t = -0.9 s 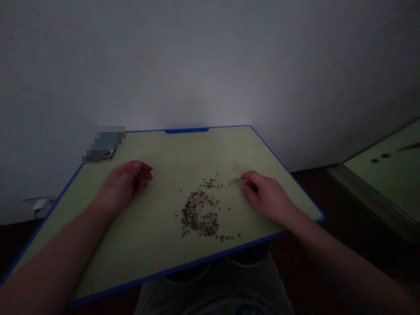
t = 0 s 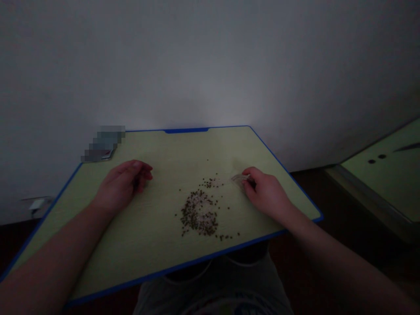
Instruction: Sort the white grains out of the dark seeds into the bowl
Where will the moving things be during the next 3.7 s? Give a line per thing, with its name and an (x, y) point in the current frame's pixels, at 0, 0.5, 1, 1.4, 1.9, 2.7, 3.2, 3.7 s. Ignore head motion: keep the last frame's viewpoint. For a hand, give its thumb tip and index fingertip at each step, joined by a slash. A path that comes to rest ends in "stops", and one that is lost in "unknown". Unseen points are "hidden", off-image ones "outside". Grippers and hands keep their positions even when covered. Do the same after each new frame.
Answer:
small metal tweezers: (242, 177) (235, 180) (234, 181) (235, 179) (228, 186) (233, 180) (228, 184) (236, 178)
right hand: (244, 181)/(241, 177) (238, 185)/(234, 181) (237, 186)/(233, 181) (239, 186)/(235, 182) (232, 191)/(227, 187) (237, 184)/(233, 180) (231, 190)/(227, 185) (238, 184)/(234, 180)

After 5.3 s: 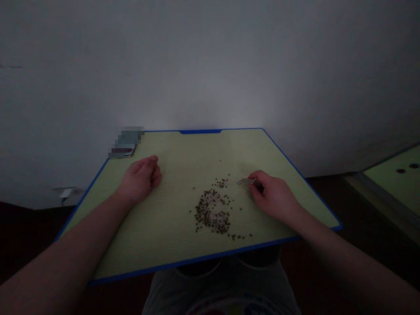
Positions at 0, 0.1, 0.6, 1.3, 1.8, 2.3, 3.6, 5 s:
small metal tweezers: (249, 180) (251, 180) (240, 179) (249, 175) (236, 144) (215, 155) (216, 158) (236, 173)
left hand: (159, 156)/(150, 170) (159, 157)/(149, 170) (153, 156)/(157, 162) stops
right hand: (252, 185)/(249, 182) (254, 184)/(251, 180) (245, 184)/(241, 180) (250, 178)/(247, 173) (239, 151)/(234, 144) (218, 160)/(211, 156) (222, 167)/(215, 161) (241, 179)/(235, 174)

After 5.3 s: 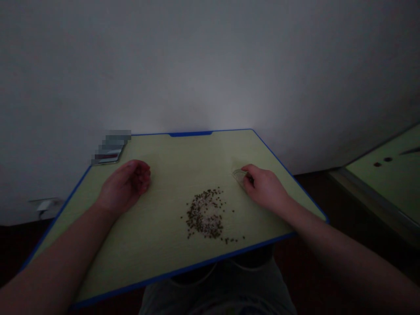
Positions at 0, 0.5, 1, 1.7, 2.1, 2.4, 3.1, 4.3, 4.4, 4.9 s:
small metal tweezers: (242, 171) (255, 168) (232, 191) (235, 180) (220, 222) (245, 190) (234, 195) (228, 206) (225, 207) (226, 215)
right hand: (245, 178)/(240, 172) (257, 175)/(253, 167) (240, 198)/(231, 191) (242, 187)/(235, 181) (240, 227)/(226, 219) (255, 201)/(246, 196) (244, 202)/(235, 196) (241, 211)/(229, 205) (239, 212)/(228, 205) (243, 222)/(230, 217)

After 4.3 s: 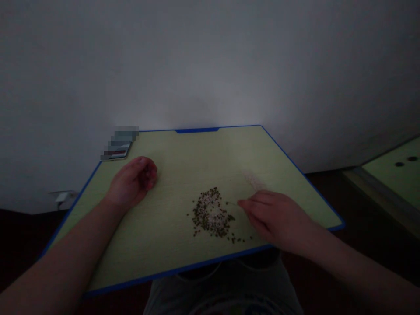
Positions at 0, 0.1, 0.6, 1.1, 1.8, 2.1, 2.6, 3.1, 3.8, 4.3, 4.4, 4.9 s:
small metal tweezers: (236, 205) (232, 205) (234, 214) (210, 204) (251, 171) (243, 172) (250, 183) (254, 174) (241, 178) (246, 181) stops
right hand: (249, 211)/(237, 204) (248, 212)/(236, 204) (252, 223)/(238, 216) (222, 215)/(212, 210) (259, 176)/(250, 173) (249, 177)/(243, 177) (256, 188)/(249, 186) (259, 180)/(254, 178) (249, 181)/(241, 179) (256, 187)/(247, 187) (253, 185)/(244, 185) (253, 188)/(246, 188)

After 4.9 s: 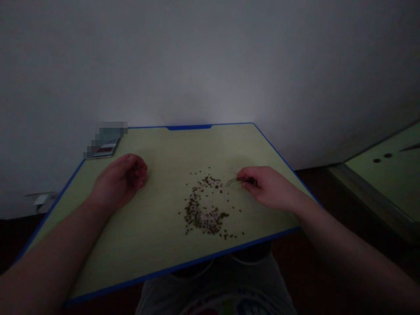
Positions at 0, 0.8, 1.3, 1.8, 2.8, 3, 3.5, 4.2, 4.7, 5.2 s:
small metal tweezers: (237, 179) (243, 194) (245, 196) (244, 200) (241, 188) (245, 187) (244, 180) (235, 188) (235, 184) (231, 184)
right hand: (245, 185)/(238, 185) (252, 197)/(244, 199) (254, 201)/(246, 203) (254, 205)/(247, 208) (250, 195)/(242, 193) (252, 194)/(243, 191) (250, 188)/(243, 185) (243, 195)/(234, 192) (242, 190)/(235, 188) (239, 190)/(231, 187)

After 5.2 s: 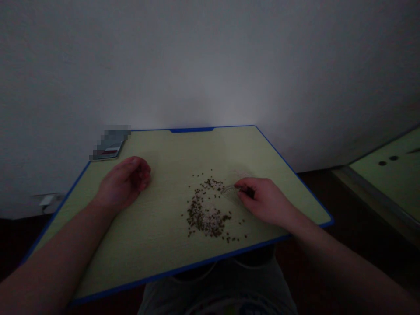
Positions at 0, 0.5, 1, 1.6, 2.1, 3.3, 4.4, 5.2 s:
small metal tweezers: (233, 186) (238, 184) (239, 184) (237, 183) (238, 182) (248, 170) (243, 182) (250, 176)
right hand: (241, 193)/(233, 190) (246, 190)/(238, 188) (246, 190)/(239, 187) (245, 189)/(238, 186) (247, 188)/(240, 185) (250, 176)/(245, 175) (249, 189)/(243, 188) (255, 182)/(250, 181)

